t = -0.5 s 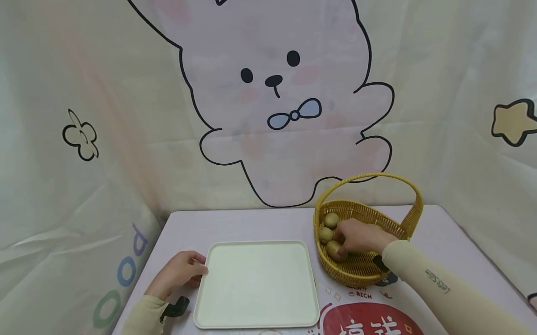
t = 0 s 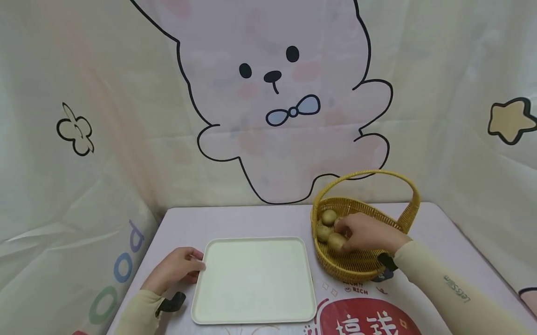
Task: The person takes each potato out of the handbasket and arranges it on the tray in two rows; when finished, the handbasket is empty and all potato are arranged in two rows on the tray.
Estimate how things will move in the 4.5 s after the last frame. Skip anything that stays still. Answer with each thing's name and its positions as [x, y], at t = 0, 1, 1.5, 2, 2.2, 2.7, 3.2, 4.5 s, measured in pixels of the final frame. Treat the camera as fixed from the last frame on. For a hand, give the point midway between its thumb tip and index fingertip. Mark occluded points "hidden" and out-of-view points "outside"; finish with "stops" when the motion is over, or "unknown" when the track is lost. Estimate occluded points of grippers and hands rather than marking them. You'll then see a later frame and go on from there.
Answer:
oval yellow-brown potato: [337, 243] [283, 245] [243, 251] [235, 254] [232, 255] stops
right hand: [342, 246] [286, 248] [246, 253] [237, 256] [235, 256] [232, 256] [230, 255] [320, 250]

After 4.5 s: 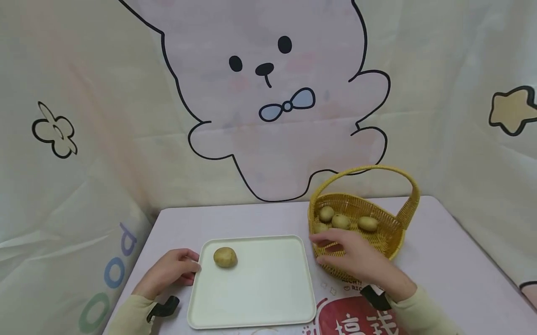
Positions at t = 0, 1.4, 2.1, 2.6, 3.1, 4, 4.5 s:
round potato with a dark spot: [341, 222] [341, 222] [340, 222] [340, 222] [340, 219] [309, 246] [274, 252]
right hand: [317, 250] [346, 217] [346, 223] [345, 223] [343, 221] [311, 246] [277, 254]

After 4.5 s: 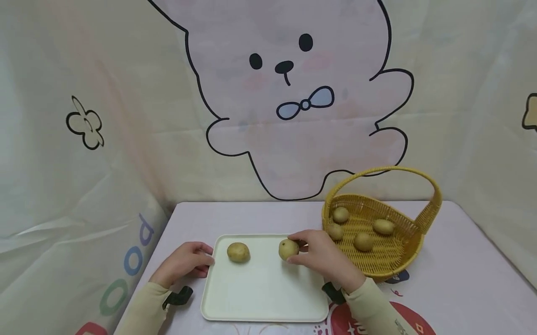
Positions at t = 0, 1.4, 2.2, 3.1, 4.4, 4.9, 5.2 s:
round potato with a dark spot: [289, 249] [269, 254] stops
right hand: [291, 252] [270, 254] [269, 255] [271, 253] [274, 248] [303, 263] [348, 254]

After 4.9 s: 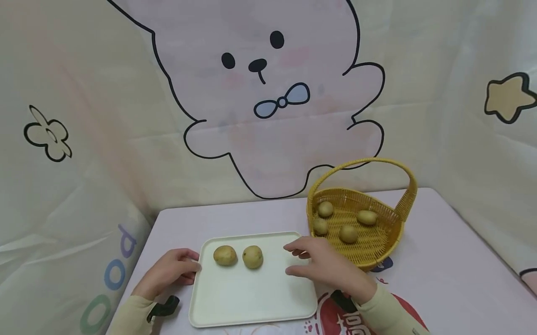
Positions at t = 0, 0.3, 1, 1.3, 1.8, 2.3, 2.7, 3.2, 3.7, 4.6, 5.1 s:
oblong pale yellow potato: [367, 218] [367, 218] [367, 218] [366, 217] [366, 220] [367, 222] [364, 220] [353, 225] [332, 232] [284, 247] [281, 248]
right hand: [289, 261] [332, 248] [373, 219] [372, 219] [370, 219] [368, 221] [366, 219] [355, 224] [334, 231] [288, 247] [285, 248]

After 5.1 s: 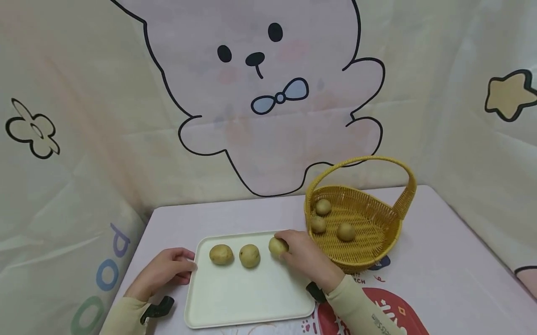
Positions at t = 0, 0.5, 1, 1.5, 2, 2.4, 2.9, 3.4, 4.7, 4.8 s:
right hand: [283, 247] [281, 249] [281, 249] [281, 248] [289, 249] [343, 239] [358, 229] [353, 228] [348, 230] [348, 229]

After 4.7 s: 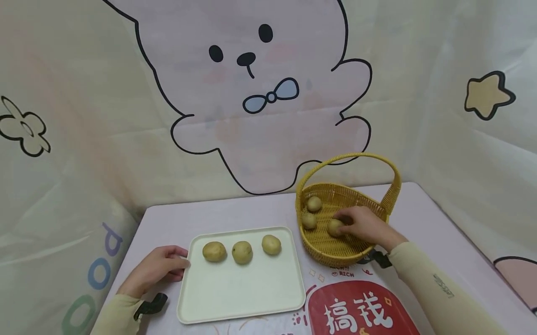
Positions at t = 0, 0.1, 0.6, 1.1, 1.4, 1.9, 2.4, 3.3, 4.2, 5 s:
round yellow-brown potato: [336, 227] [336, 228] [323, 225] [287, 237] [257, 252] [218, 277] [210, 285] stops
right hand: [338, 225] [338, 225] [325, 227] [288, 238] [257, 254] [217, 279] [208, 287] [207, 287] [277, 249] [321, 204]

